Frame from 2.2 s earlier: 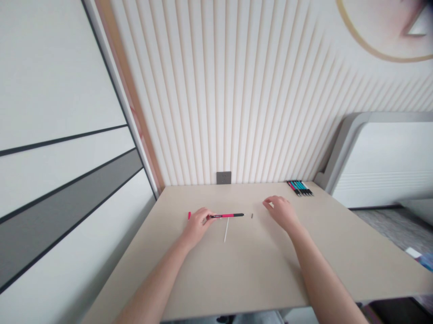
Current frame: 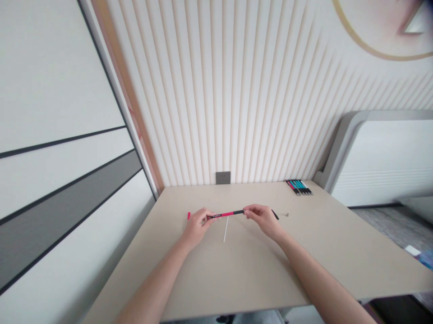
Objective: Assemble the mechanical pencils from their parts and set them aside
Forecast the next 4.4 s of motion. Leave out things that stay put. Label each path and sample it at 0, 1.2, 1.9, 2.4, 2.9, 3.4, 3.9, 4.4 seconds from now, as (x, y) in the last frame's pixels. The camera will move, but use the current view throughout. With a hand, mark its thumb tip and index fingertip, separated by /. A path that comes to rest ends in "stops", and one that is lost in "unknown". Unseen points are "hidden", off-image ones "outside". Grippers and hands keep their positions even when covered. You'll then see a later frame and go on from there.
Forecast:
pink and black mechanical pencil: (225, 214) (226, 217) (221, 216) (224, 226) (226, 230) (227, 232) (227, 232) (222, 217)
silver cone tip: (244, 212) hidden hidden (227, 250) (228, 255) (231, 259) (230, 260) hidden
left hand: (214, 219)/(215, 218) (215, 219)/(216, 219) (219, 215)/(215, 200) (227, 224)/(229, 217) (231, 230)/(233, 226) (231, 230)/(233, 226) (232, 230)/(234, 226) (222, 216)/(225, 213)
right hand: (245, 212)/(243, 213) (246, 214)/(246, 224) (226, 235)/(227, 250) (228, 228)/(226, 220) (227, 238)/(229, 208) (227, 236)/(228, 210) (227, 235)/(227, 210) (226, 230)/(223, 217)

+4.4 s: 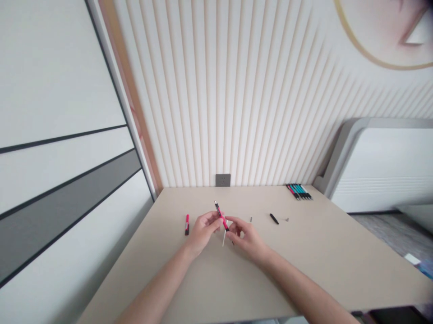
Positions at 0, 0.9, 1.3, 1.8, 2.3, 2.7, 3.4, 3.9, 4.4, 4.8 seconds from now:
pink and black mechanical pencil: (224, 221) (289, 191) stops
pink pencil barrel: (187, 224) (187, 224) (187, 226) (188, 228) (189, 222) (211, 224) (216, 224) (217, 221) (209, 214) (211, 219)
left hand: (223, 219)/(225, 216) (222, 226)/(226, 229) (202, 213)/(206, 212) (188, 215)/(186, 222) (192, 219)/(187, 225) (213, 224)/(212, 226) (217, 223)/(217, 221) (217, 222)/(217, 217) (211, 218)/(212, 216) (211, 221)/(213, 219)
right hand: (227, 234)/(223, 220) (291, 196)/(292, 198) (295, 200)/(295, 202) (294, 197)/(295, 198) (269, 196)/(266, 194) (220, 228)/(216, 219) (226, 228)/(223, 226) (229, 225)/(226, 221) (223, 227)/(222, 222) (219, 221)/(218, 223)

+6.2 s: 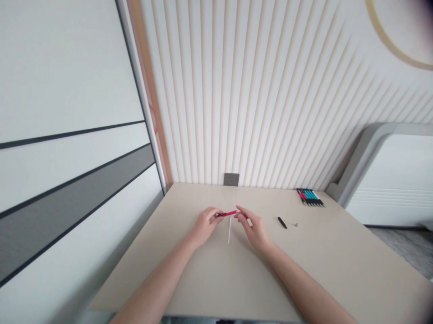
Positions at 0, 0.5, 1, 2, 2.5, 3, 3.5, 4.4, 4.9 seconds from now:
thin white lead tube: (229, 229) (228, 238) (240, 215) (240, 215) (244, 214) (243, 217) (242, 211) stops
small metal spring: (258, 221) (258, 221) (258, 221) (258, 221) (258, 221) (258, 221) (258, 221) (252, 208) (252, 207)
right hand: (240, 216)/(236, 207) (229, 235)/(229, 236) (247, 215)/(244, 218) (245, 218)/(242, 219) (248, 215)/(244, 214) (247, 217)/(246, 228) (262, 211)/(259, 212) (255, 207)/(252, 206) (256, 207)/(252, 205)

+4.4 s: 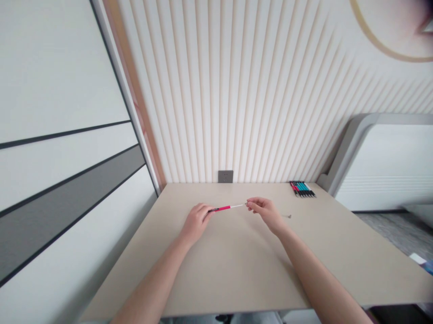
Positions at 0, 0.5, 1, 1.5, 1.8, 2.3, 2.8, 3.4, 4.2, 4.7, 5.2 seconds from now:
pink pencil barrel: (221, 209) (220, 208) (221, 209) (221, 208) (221, 209) (222, 210) (224, 215) (224, 213) (225, 213) (228, 217) (227, 217)
thin white lead tube: (236, 206) (236, 206) (236, 206) (236, 205) (236, 205) (236, 208) (237, 216) (239, 213) (240, 214) (240, 217) hidden
small metal spring: (246, 204) (246, 204) (246, 204) (246, 203) (245, 204) (242, 208) (241, 217) (245, 214) (245, 214) hidden hidden
black pencil grip: (276, 216) (276, 216) (276, 216) (276, 216) (276, 216) (276, 216) (276, 216) (273, 212) (255, 212) (247, 217) (244, 219)
left hand: (213, 213)/(216, 211) (214, 212)/(216, 211) (214, 213)/(216, 211) (213, 213)/(215, 211) (213, 212)/(215, 211) (214, 214)/(217, 212) (216, 215)/(219, 214) (217, 216)/(219, 214) (218, 216)/(220, 214) (222, 219)/(224, 218) (221, 218)/(223, 217)
right hand: (248, 203)/(246, 203) (249, 203)/(246, 202) (250, 203)/(246, 201) (250, 203)/(247, 201) (250, 203)/(246, 202) (245, 208)/(242, 207) (245, 214)/(245, 223) (273, 215)/(270, 209) (259, 211)/(261, 211) (253, 218)/(253, 217) (249, 210)/(248, 231)

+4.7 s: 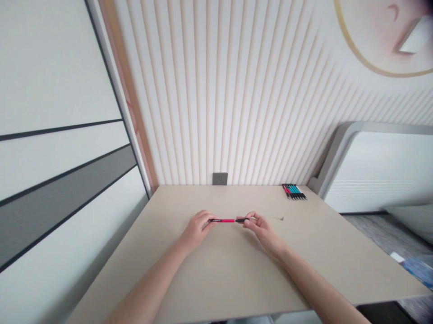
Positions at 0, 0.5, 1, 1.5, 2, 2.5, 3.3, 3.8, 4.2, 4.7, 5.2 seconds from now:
silver cone tip: (282, 219) (282, 219) (282, 219) (282, 219) (282, 219) (282, 219) (263, 217) (250, 216) (247, 219) stops
right hand: (247, 221)/(248, 221) (243, 214)/(242, 235) (245, 220)/(242, 233) (244, 222)/(241, 224) (244, 223)/(241, 225) (243, 224)/(247, 240) (278, 216)/(276, 218) (251, 217)/(249, 216) (246, 220)/(245, 219) (246, 218)/(247, 229) (247, 219)/(245, 229)

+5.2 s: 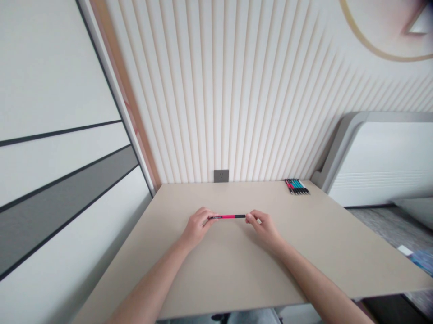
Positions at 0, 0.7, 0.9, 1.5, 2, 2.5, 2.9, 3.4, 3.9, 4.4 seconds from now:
pink pencil barrel: (223, 217) (223, 219) (223, 219) (219, 211) (220, 213) (224, 218) (224, 218) (224, 216) (224, 219) (214, 207)
black pencil grip: (240, 216) (241, 220) (239, 223) (229, 227) (220, 236) (224, 242) (225, 241) (223, 241) (225, 243) (223, 219)
silver cone tip: (246, 216) hidden hidden hidden (219, 243) (224, 248) (224, 249) (223, 247) (224, 250) hidden
left hand: (215, 219)/(218, 217) (216, 220)/(219, 220) (214, 219)/(217, 217) (223, 213)/(225, 209) (222, 216)/(226, 211) (227, 222)/(231, 216) (227, 222)/(231, 214) (226, 221)/(230, 214) (227, 222)/(231, 217) (218, 211)/(219, 208)
right hand: (247, 215)/(246, 224) (247, 216)/(251, 232) (244, 219)/(249, 239) (233, 228)/(232, 244) (219, 229)/(223, 198) (221, 234)/(223, 207) (221, 234)/(224, 206) (221, 234)/(225, 202) (221, 234)/(223, 206) (226, 224)/(220, 211)

